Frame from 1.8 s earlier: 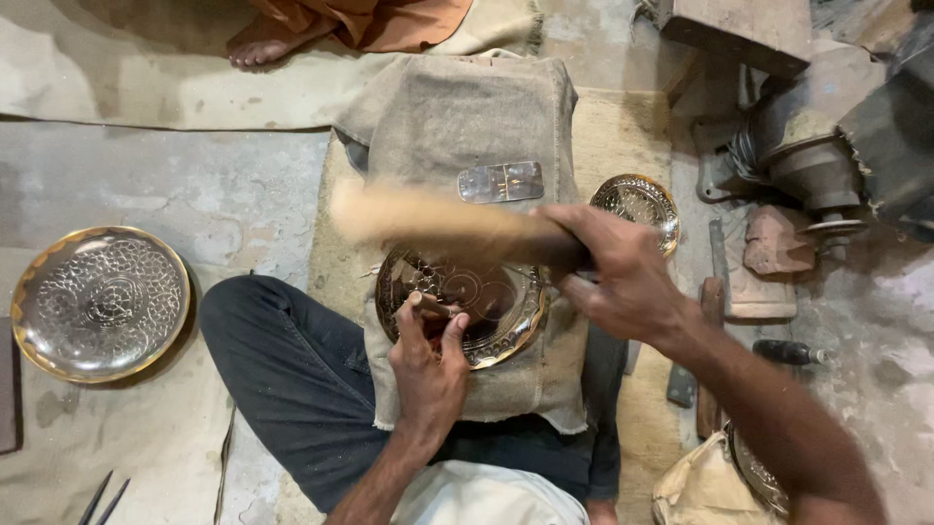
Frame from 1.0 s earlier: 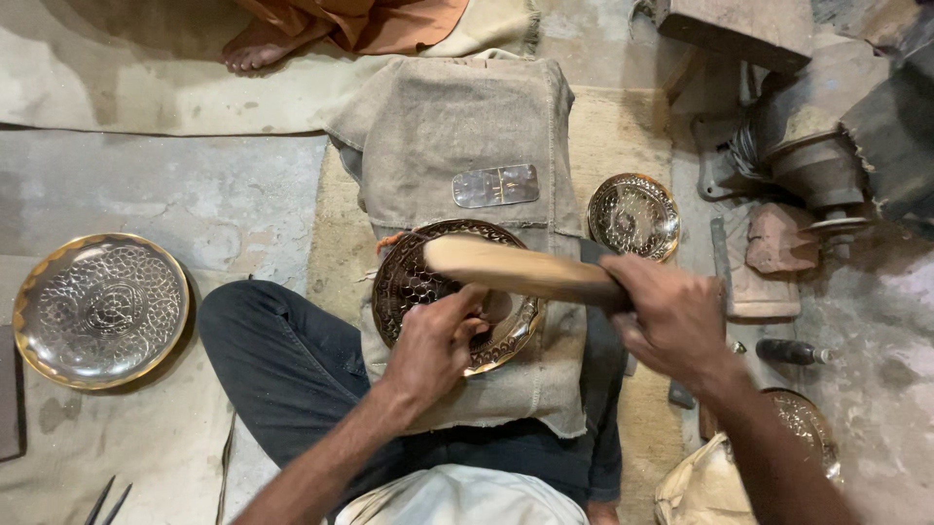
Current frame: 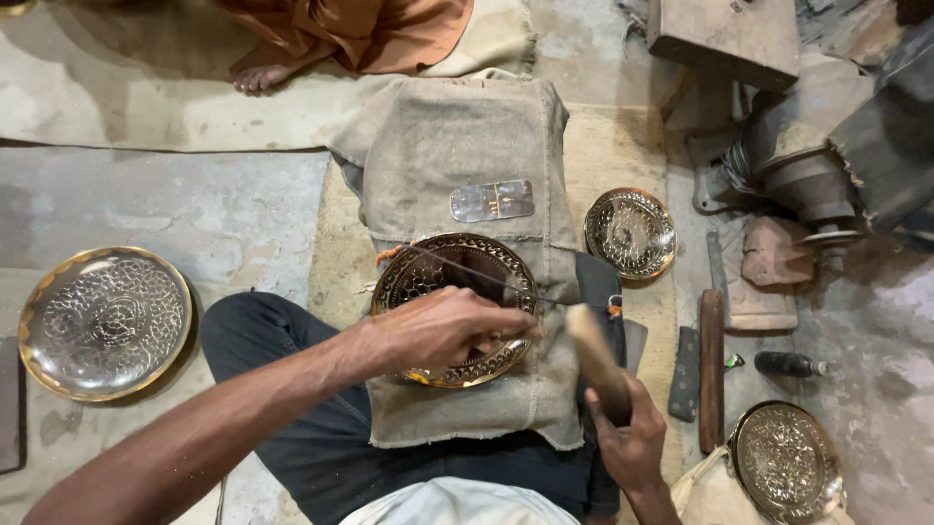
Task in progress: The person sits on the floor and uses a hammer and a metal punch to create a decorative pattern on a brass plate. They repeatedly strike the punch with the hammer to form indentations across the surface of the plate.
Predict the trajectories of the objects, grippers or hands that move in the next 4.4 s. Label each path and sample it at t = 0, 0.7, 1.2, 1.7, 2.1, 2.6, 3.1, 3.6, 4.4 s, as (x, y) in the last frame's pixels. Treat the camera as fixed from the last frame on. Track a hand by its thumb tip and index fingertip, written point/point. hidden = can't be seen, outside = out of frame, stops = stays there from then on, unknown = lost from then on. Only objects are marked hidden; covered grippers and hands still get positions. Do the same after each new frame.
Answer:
wooden mallet stick: (600, 365) (594, 312) (547, 282) (463, 277) (514, 268) (553, 281) (603, 318) (673, 338) (535, 278)
metal punch: (520, 332) (516, 315) (449, 296) (440, 317) (466, 304) (487, 300) (520, 318) (531, 330) (473, 301)
left hand: (481, 345)/(541, 323) (464, 341)/(526, 303) (457, 321)/(453, 281) (463, 326)/(443, 293) (465, 320)/(476, 290) (462, 325)/(492, 281) (465, 340)/(530, 308) (482, 332)/(546, 320) (444, 324)/(481, 277)
right hand: (590, 394)/(614, 369) (602, 354)/(619, 319) (599, 329)/(596, 284) (563, 266)/(551, 245) (606, 297)/(590, 256) (613, 317)/(612, 280) (590, 360)/(613, 336) (613, 360)/(644, 340) (614, 318)/(598, 274)

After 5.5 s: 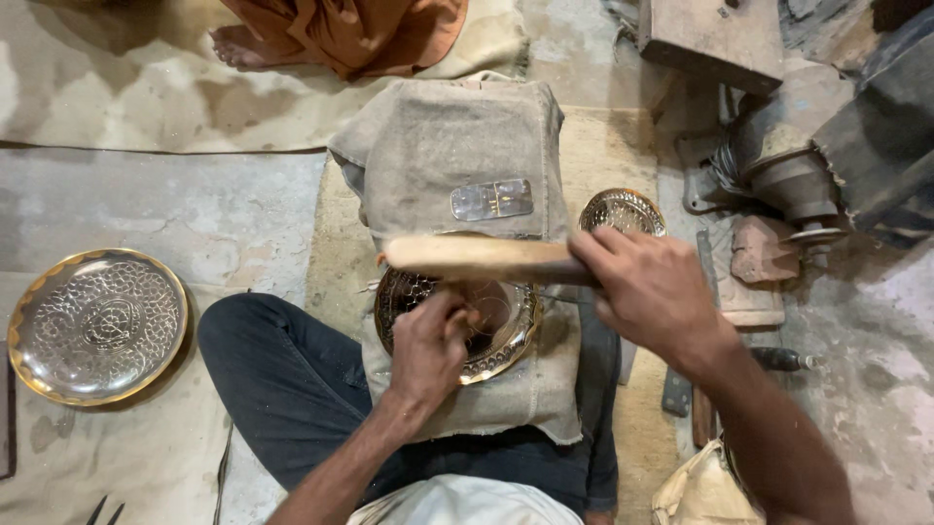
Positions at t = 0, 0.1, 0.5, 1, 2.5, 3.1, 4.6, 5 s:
wooden mallet stick: (499, 260) (511, 262) (545, 280) (593, 312) (514, 244) (552, 299) (450, 282) (438, 252)
metal punch: (460, 303) (466, 300) (481, 298) (521, 305) (404, 278) (488, 310) (407, 325) (414, 312)
left hand: (457, 306)/(468, 297) (462, 311)/(476, 279) (455, 324)/(490, 280) (486, 323)/(530, 302) (429, 307)/(414, 269) (466, 338)/(506, 298) (430, 341)/(399, 308) (426, 342)/(410, 301)
right hand: (596, 283)/(586, 248) (607, 286)/(585, 242) (622, 312)/(614, 278) (591, 351)/(608, 327) (542, 301)/(551, 279) (553, 360)/(573, 323) (550, 281)/(527, 236) (541, 277)/(530, 235)

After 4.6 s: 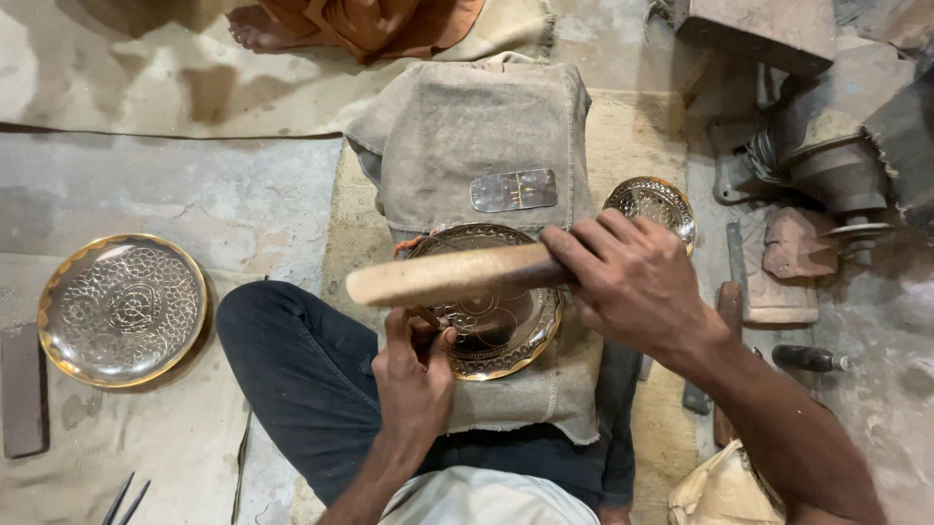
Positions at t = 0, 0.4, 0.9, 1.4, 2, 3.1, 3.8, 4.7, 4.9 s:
wooden mallet stick: (467, 274) (455, 242) (484, 273) (471, 276) (489, 251) (619, 356) (590, 326) (615, 359) (615, 351)
metal punch: (423, 316) (430, 303) (434, 322) (435, 323) (460, 298) (537, 327) (522, 308) (538, 335) (535, 325)
left hand: (446, 333)/(415, 299) (442, 334)/(426, 292) (448, 329)/(446, 314) (461, 334)/(418, 291) (462, 338)/(460, 290) (492, 338)/(554, 317) (476, 340)/(533, 297) (495, 340)/(556, 329) (482, 338)/(550, 319)
right hand: (571, 275)/(549, 227) (562, 270)/(552, 227) (578, 291)/(559, 240) (572, 276)/(552, 234) (583, 277)/(560, 226) (600, 412)/(623, 386) (598, 390)/(619, 343) (586, 421)/(610, 391) (592, 408)/(618, 370)

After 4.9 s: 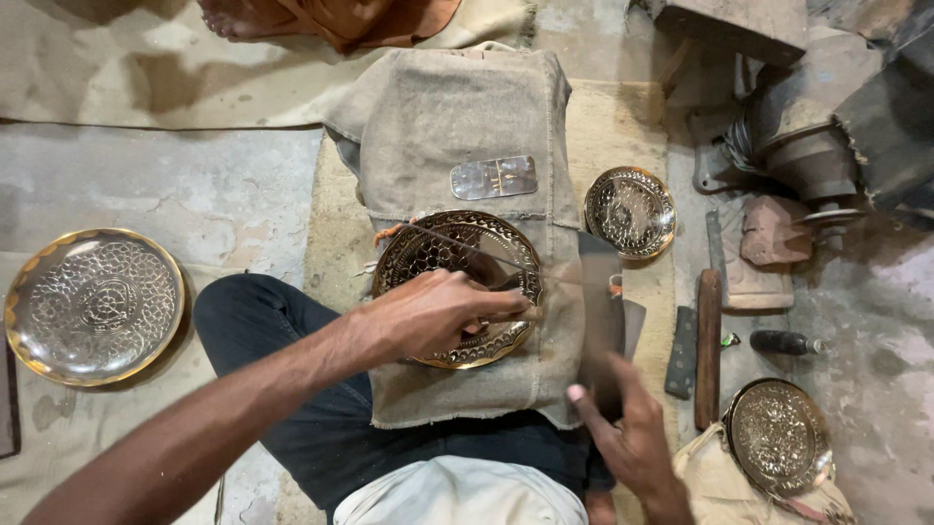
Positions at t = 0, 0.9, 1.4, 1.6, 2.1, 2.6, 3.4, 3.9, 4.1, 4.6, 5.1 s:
wooden mallet stick: (598, 338) (476, 259) (448, 255) (493, 246) (522, 272) (550, 293) (537, 236) (491, 274) (463, 278) (455, 256) (500, 269)
metal punch: (518, 314) (431, 296) (433, 297) (456, 284) (479, 292) (486, 291) (473, 283) (435, 302) (422, 312) (443, 296) (457, 297)
left hand: (466, 328)/(533, 307) (440, 321)/(429, 282) (439, 320)/(431, 287) (439, 320)/(451, 271) (441, 320)/(482, 275) (445, 318)/(490, 273) (442, 305)/(486, 267) (441, 310)/(443, 277) (442, 316)/(429, 302) (447, 318)/(438, 269) (445, 320)/(461, 270)
right hand: (576, 396)/(601, 358) (562, 300)/(529, 236) (541, 276)/(512, 221) (574, 284)/(549, 234) (590, 337)/(572, 290) (566, 358)/(584, 303) (595, 342)/(602, 285) (572, 332)/(555, 268) (540, 327)/(512, 265) (537, 312)/(522, 245) (577, 332)/(569, 268)

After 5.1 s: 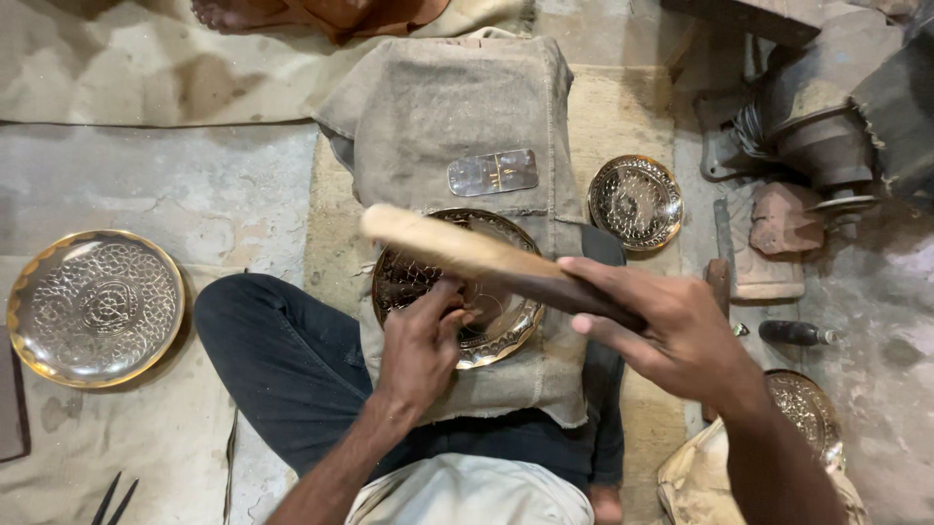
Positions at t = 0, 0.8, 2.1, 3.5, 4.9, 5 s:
wooden mallet stick: (501, 267) (588, 299) (464, 261) (554, 276) (466, 259) (479, 274)
metal punch: (458, 293) (468, 270) (434, 310) (504, 296) (446, 299) (451, 307)
left hand: (447, 317)/(462, 266) (464, 306)/(477, 252) (453, 326)/(436, 292) (461, 334)/(512, 284) (460, 330)/(447, 289) (468, 319)/(463, 294)
right hand: (580, 331)/(572, 265) (600, 390)/(630, 338) (547, 310)/(517, 253) (604, 356)/(615, 296) (553, 301)/(522, 240) (555, 317)/(528, 255)

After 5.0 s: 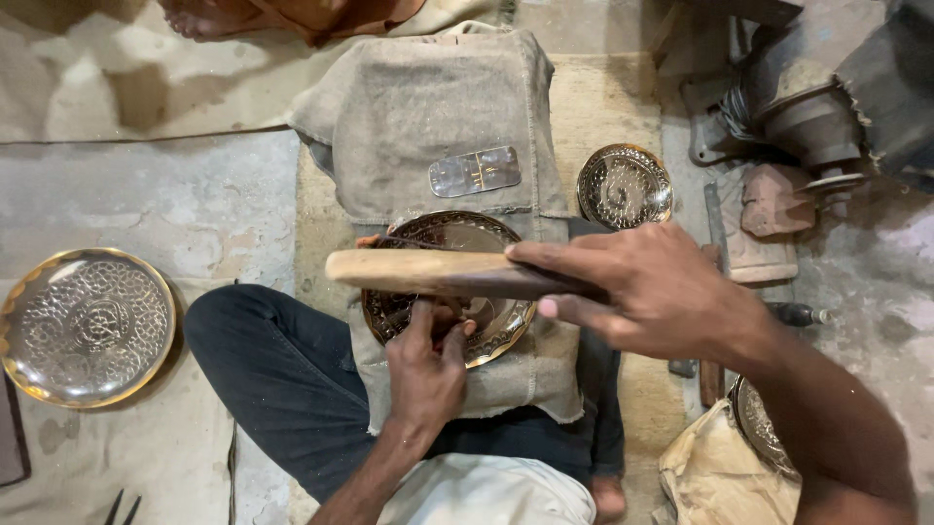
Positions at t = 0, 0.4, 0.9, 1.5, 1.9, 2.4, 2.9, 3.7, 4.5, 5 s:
wooden mallet stick: (467, 274) (553, 197) (503, 216) (504, 191) (600, 247) (605, 333) (661, 360) (525, 237) (621, 339) (596, 363)
metal punch: (442, 308) hidden hidden hidden (317, 344) (520, 300) (533, 328) (443, 272) (529, 313) (533, 338)
left hand: (460, 318)/(454, 294) (355, 318)/(324, 295) (300, 322)/(277, 322) (294, 314)/(282, 333) (396, 355)/(420, 302) (483, 308)/(540, 288) (468, 306)/(545, 319) (449, 296)/(446, 268) (486, 307)/(536, 315) (473, 303)/(530, 323)
right hand: (545, 313)/(516, 252) (538, 313)/(559, 251) (508, 313)/(528, 282) (508, 292)/(528, 263) (567, 325)/(588, 306) (591, 370)/(619, 354) (615, 360)/(639, 351) (613, 283)/(609, 216) (610, 341)/(647, 310) (600, 332)/(636, 312)

